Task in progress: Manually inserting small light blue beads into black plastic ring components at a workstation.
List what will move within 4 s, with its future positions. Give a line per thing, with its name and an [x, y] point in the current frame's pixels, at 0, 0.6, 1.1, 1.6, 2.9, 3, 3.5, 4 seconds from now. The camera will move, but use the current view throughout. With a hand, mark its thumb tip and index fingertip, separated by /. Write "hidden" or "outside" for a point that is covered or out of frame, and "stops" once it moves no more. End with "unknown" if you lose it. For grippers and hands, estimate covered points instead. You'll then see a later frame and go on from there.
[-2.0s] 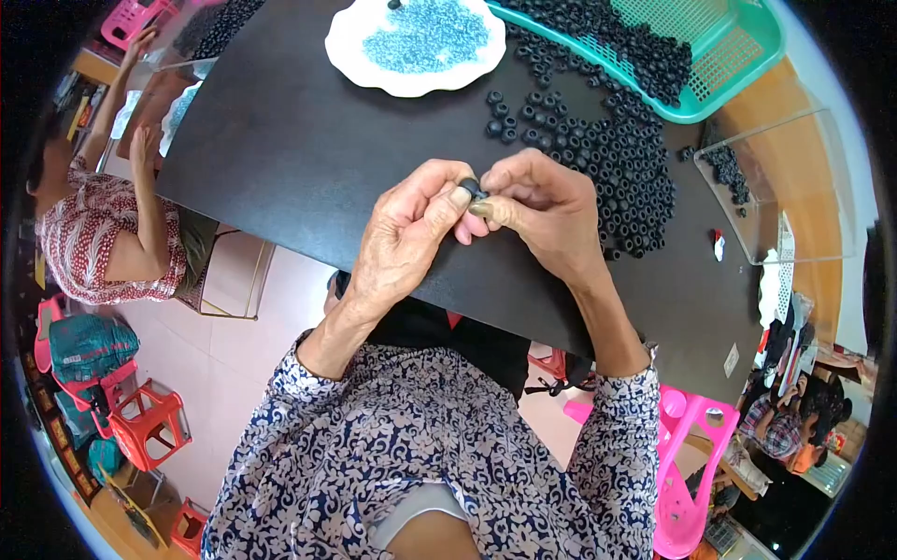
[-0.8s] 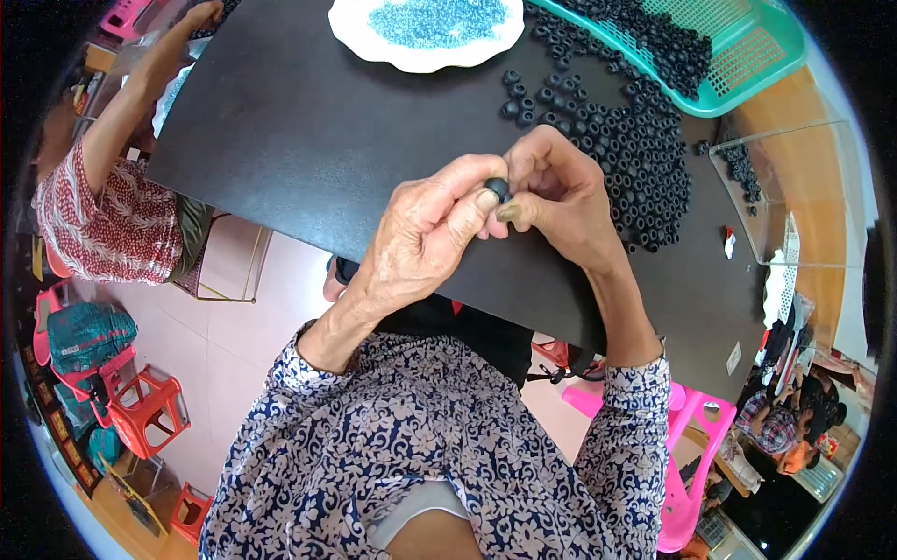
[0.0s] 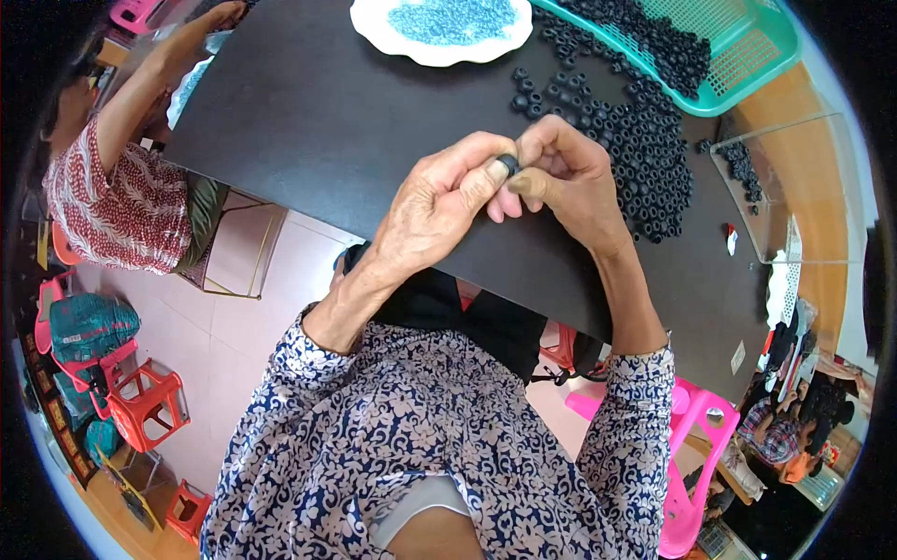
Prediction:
black plastic ring bead: [506, 164] [507, 154] [519, 172] hidden [562, 217] [554, 210] [478, 273] [357, 316]
small black plastic insert: hidden [518, 163] [527, 177] hidden [504, 147] stops
left hand: [504, 163]/[523, 167] [501, 153]/[519, 158] [512, 161]/[530, 174] [572, 303]/[587, 295] [547, 233]/[559, 207] [543, 232]/[555, 207] [462, 285]/[481, 284] [353, 325]/[374, 314]
right hand: [510, 183]/[524, 167] [518, 167]/[519, 153] [519, 189]/[512, 155] [506, 161]/[498, 151] [523, 123]/[507, 127] [523, 121]/[505, 128] [453, 138]/[441, 135] [253, 138]/[245, 135]

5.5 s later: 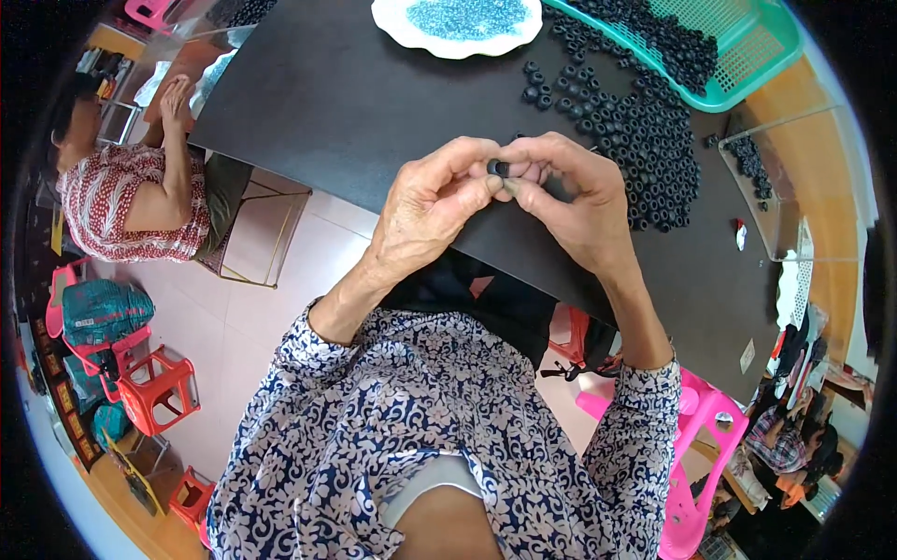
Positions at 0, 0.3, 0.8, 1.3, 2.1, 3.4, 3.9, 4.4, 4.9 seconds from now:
black plastic ring bead: [498, 168] [498, 168] [502, 165] [513, 167] [515, 165] [495, 128] [457, 103] [425, 96] [420, 99]
left hand: [494, 184]/[502, 158] [490, 186]/[499, 158] [497, 178]/[507, 154] [500, 170]/[524, 160] [502, 174]/[518, 151] [486, 146]/[494, 119] [449, 127]/[448, 93] [416, 118]/[423, 89] [412, 113]/[427, 92]
right hand: [518, 190]/[507, 158] [513, 189]/[509, 158] [517, 188]/[515, 156] [527, 185]/[527, 157] [528, 185]/[526, 157] [531, 184]/[526, 167] [532, 183]/[525, 170] [528, 186]/[524, 173] [526, 191]/[518, 177]

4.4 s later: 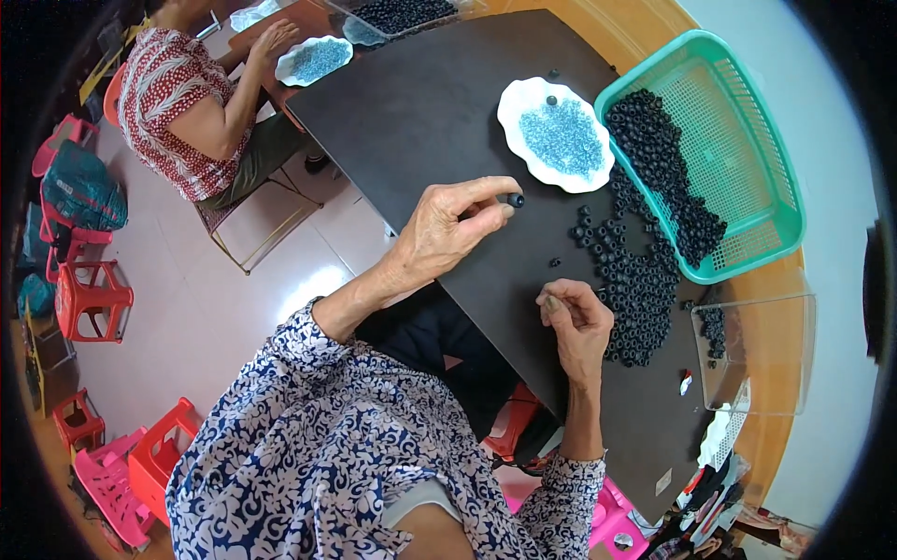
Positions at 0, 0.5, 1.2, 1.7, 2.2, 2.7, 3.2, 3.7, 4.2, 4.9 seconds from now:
black plastic ring bead: [516, 200] [511, 201] [524, 244] [545, 299] [688, 317] hidden hidden hidden hidden hidden
black plastic ring bead: hidden hidden hidden hidden hidden hidden [617, 240] [588, 259] [562, 264] [558, 270]
left hand: [502, 214]/[515, 193] [503, 208]/[516, 197] [511, 236]/[531, 247] [537, 283]/[543, 297] [549, 280]/[548, 287] [545, 281]/[544, 287] [545, 287]/[545, 290] [559, 253]/[567, 270] [554, 254]/[563, 263] [549, 261]/[562, 269]
right hand: [549, 299]/[549, 288] [545, 302]/[544, 289] [537, 303]/[537, 284] [542, 312]/[560, 290] [685, 318]/[691, 317] [692, 300]/[694, 296] [620, 246]/[626, 233] [587, 273]/[594, 252] [560, 277]/[575, 260] [553, 281]/[573, 265]

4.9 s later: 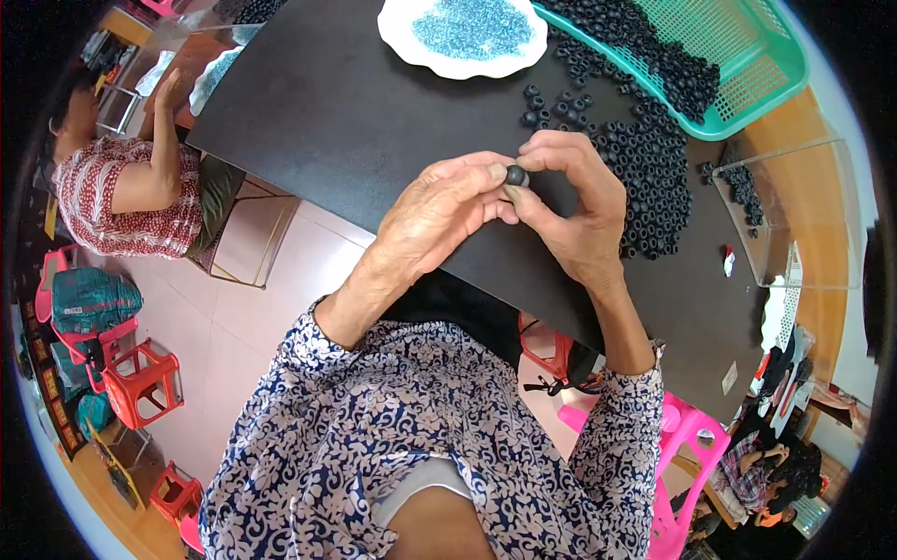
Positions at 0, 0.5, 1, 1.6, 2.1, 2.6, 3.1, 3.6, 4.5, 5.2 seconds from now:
black plastic ring bead: [516, 175] [515, 178] [512, 181] [513, 178] [486, 164] [496, 178] [496, 184] [491, 184] [491, 185] [498, 182]
left hand: [497, 170]/[525, 171] [498, 171]/[520, 177] [493, 167]/[519, 174] [491, 167]/[513, 176] [476, 165]/[492, 165] [483, 182]/[495, 186] stops
right hand: [517, 190]/[531, 164] [514, 193]/[525, 165] [507, 199]/[521, 167] [515, 194]/[519, 167] [535, 74]/[523, 65] [506, 17]/[493, 9] [515, 36]/[494, 34] [517, 35]/[494, 35] [486, 42]/[469, 38] [485, 48]/[477, 40]

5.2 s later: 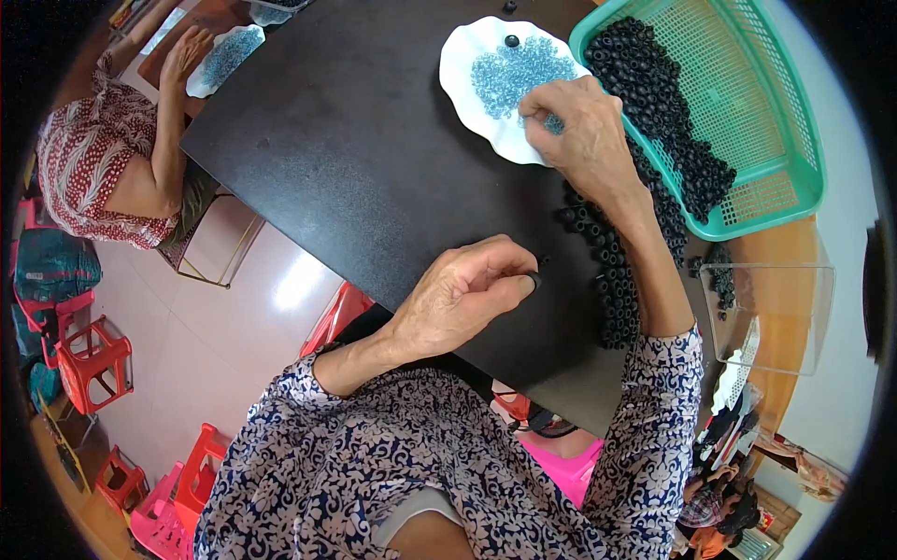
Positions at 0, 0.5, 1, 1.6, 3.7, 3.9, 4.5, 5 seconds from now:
black plastic ring bead: [534, 281] [535, 284] [536, 283] [527, 288] [531, 265] [533, 254] [537, 264] [540, 262]
small light blue bead: hidden hidden hidden hidden [536, 160] [555, 216] [545, 270] hidden
left hand: [525, 286]/[526, 279] [521, 289]/[529, 283] [522, 288]/[531, 285] [517, 292]/[521, 287] [529, 272]/[537, 264] [527, 256]/[536, 252] [532, 263]/[537, 261] [532, 257]/[543, 262]
right hand: [542, 124]/[535, 112] [526, 120]/[523, 110] [527, 122]/[522, 112] [538, 104]/[523, 92] [557, 165]/[559, 157] [571, 227]/[572, 225] [560, 281]/[565, 280] [566, 272]/[568, 267]

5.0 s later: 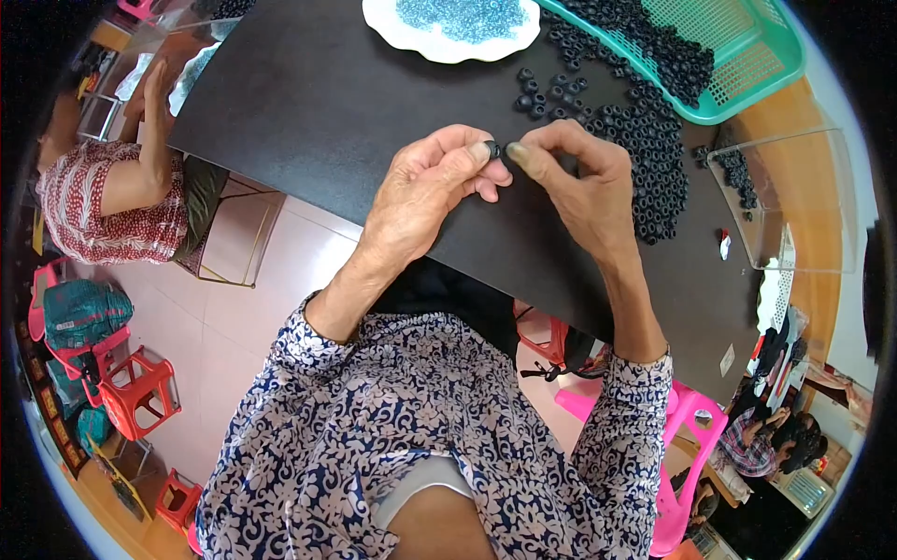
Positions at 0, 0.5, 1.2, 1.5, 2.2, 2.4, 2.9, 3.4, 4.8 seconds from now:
black plastic ring bead: [491, 150] [480, 144] [478, 147] [485, 148] [478, 153] [476, 157] [478, 153] [485, 165] [509, 168]
left hand: [477, 144]/[498, 152] [466, 140]/[486, 141] [465, 143]/[487, 146] [473, 144]/[493, 146] [468, 150]/[487, 155] [466, 153]/[484, 158] [470, 151]/[485, 157] [472, 163]/[490, 165] [497, 166]/[514, 161]
right hand: [524, 154]/[527, 151] [608, 175]/[606, 161] [605, 130]/[599, 117] [587, 119]/[580, 106] [641, 132]/[625, 119] [643, 136]/[626, 126] [655, 111]/[645, 98] [600, 63]/[595, 48] [533, 183]/[530, 161]

